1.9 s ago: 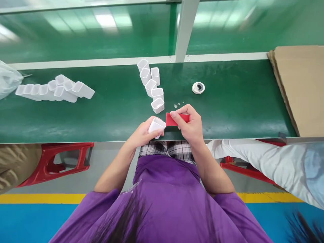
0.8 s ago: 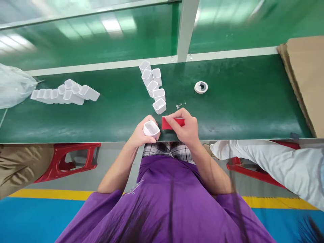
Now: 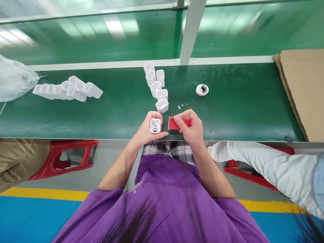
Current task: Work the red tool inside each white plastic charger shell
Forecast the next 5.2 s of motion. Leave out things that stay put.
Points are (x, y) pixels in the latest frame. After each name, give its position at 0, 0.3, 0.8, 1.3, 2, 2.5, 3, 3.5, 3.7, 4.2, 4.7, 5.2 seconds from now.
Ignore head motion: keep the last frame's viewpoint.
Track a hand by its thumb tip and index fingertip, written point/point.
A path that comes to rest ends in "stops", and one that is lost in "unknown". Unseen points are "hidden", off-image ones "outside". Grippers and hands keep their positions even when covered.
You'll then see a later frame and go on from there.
flat red tool: (179, 123) (175, 123) (166, 136) (162, 133) (172, 126) (182, 119) (182, 122) (181, 122) (181, 121) (183, 116) (184, 114) (174, 127)
white plastic charger shell: (155, 126) (157, 128) (157, 128) (154, 129) (159, 132) (159, 132) (115, 98) (89, 85) stops
white plastic charger shell: (149, 68) (149, 68) (149, 68) (149, 68) (149, 68) (149, 68) (149, 68) (149, 68) (149, 68) (126, 77) (161, 126) (165, 124)
left hand: (167, 134)/(159, 118) (161, 136)/(159, 125) (161, 137)/(159, 127) (161, 137)/(157, 129) (162, 138)/(160, 130) (167, 136)/(165, 128) (124, 102)/(115, 93) (101, 84)/(88, 73) (133, 82)/(129, 60) (135, 89)/(130, 76) (169, 131)/(166, 119) (171, 130)/(166, 123)
right hand: (172, 118)/(174, 121) (163, 122)/(166, 124) (161, 124)/(165, 126) (159, 120)/(164, 123) (160, 121)/(166, 124) (175, 113)/(178, 115) (179, 116)/(180, 119) (177, 116)/(179, 120) (177, 116)/(179, 119) (177, 117)/(178, 108) (181, 115)/(180, 112) (167, 124)/(178, 130)

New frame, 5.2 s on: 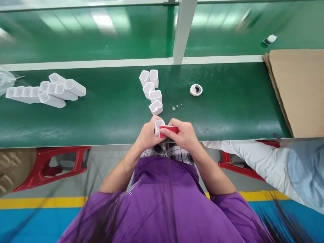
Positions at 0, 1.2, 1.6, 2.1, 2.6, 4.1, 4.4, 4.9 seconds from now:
flat red tool: (169, 130) (171, 128) (167, 132) (165, 128) (158, 134) (170, 151) (173, 144) (185, 130)
white plastic charger shell: (159, 127) (159, 127) (159, 127) (157, 126) (154, 131) (155, 156) (156, 144) (154, 138)
left hand: (166, 133)/(161, 126) (165, 134)/(161, 127) (166, 134)/(160, 126) (165, 133)/(160, 125) (157, 140)/(158, 130) (162, 165)/(165, 149) (163, 152)/(167, 141) (164, 144)/(162, 135)
right hand: (162, 128)/(173, 133) (164, 124)/(177, 130) (162, 128)/(173, 130) (157, 133)/(156, 128) (157, 137)/(157, 135) (164, 156)/(160, 150) (166, 148)/(161, 142) (176, 133)/(172, 128)

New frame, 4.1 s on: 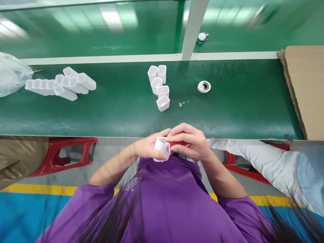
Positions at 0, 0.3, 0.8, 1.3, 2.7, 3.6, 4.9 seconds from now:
flat red tool: (177, 144) (180, 138) (192, 125) (178, 129) (189, 124) (177, 129) (183, 121)
white plastic charger shell: (162, 148) (162, 138) (160, 132) (163, 132) (168, 136) (160, 134) (167, 138)
left hand: (169, 158)/(171, 143) (169, 145)/(173, 135) (170, 138)/(169, 130) (171, 137)/(169, 129) (171, 134)/(170, 130) (163, 144)/(164, 134) (175, 147)/(168, 138)
right hand: (171, 148)/(167, 143) (173, 141)/(168, 135) (182, 127)/(179, 122) (174, 126)/(178, 125) (177, 124)/(182, 127) (171, 117)/(175, 120) (168, 123)/(174, 125)

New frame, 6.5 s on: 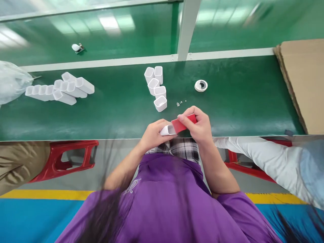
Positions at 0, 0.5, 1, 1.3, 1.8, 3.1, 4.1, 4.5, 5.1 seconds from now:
flat red tool: (184, 123) (184, 120) (183, 120) (183, 121) (182, 120) (177, 126) (167, 117) (164, 128) (170, 133)
white plastic charger shell: (168, 130) (164, 131) (160, 132) (150, 125) (71, 101) stops
white plastic charger shell: (160, 103) (160, 103) (160, 103) (160, 103) (160, 103) (159, 117) (171, 133) (167, 132) (167, 132)
left hand: (175, 134)/(172, 130) (174, 141)/(171, 131) (169, 139)/(171, 128) (162, 132)/(155, 120) (86, 99)/(72, 97) (164, 118)/(163, 113) (171, 137)/(169, 132) (172, 135)/(167, 133) (172, 133)/(170, 127)
right hand: (173, 116)/(179, 121) (181, 112)/(183, 115) (179, 114)/(181, 114) (179, 116)/(181, 117) (178, 115)/(180, 115) (174, 127)/(172, 125) (158, 103)/(174, 113) (155, 108)/(169, 117) (159, 110)/(173, 119)

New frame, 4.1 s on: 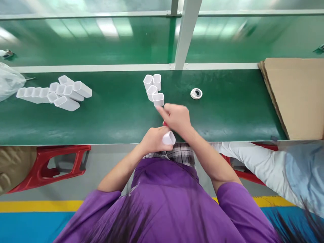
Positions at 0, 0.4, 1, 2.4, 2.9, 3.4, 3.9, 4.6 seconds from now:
flat red tool: (165, 123) (162, 133) (168, 139) (167, 125) (172, 126) (165, 127) (163, 128) (167, 126)
white plastic charger shell: (169, 138) (165, 137) (165, 138) (168, 134) (168, 135) (167, 133) (162, 135) (165, 138)
left hand: (168, 143)/(167, 138) (169, 140)/(165, 138) (170, 139)/(167, 132) (167, 136)/(166, 132) (167, 135)/(166, 132) (167, 136)/(166, 132) (165, 140)/(162, 135) (166, 143)/(163, 138)

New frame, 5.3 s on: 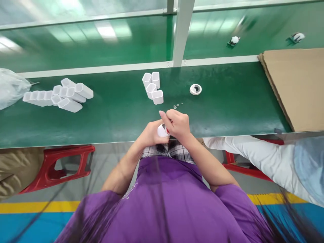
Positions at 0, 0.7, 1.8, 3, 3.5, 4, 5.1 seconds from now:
flat red tool: (168, 130) (167, 133) (181, 126) (165, 123) (166, 128) (169, 115) (176, 124)
white plastic charger shell: (163, 130) (164, 134) (165, 132) (163, 128) (163, 128) (164, 127) (143, 120)
left hand: (168, 138)/(166, 133) (167, 140)/(167, 134) (175, 136)/(169, 129) (165, 128)/(166, 123) (165, 129)/(166, 123) (164, 129)/(165, 125) (149, 119)/(144, 112)
right hand: (163, 111)/(175, 122) (159, 114)/(172, 124) (180, 105)/(189, 119) (157, 108)/(169, 119) (158, 105)/(170, 117) (159, 99)/(171, 110) (170, 108)/(180, 118)

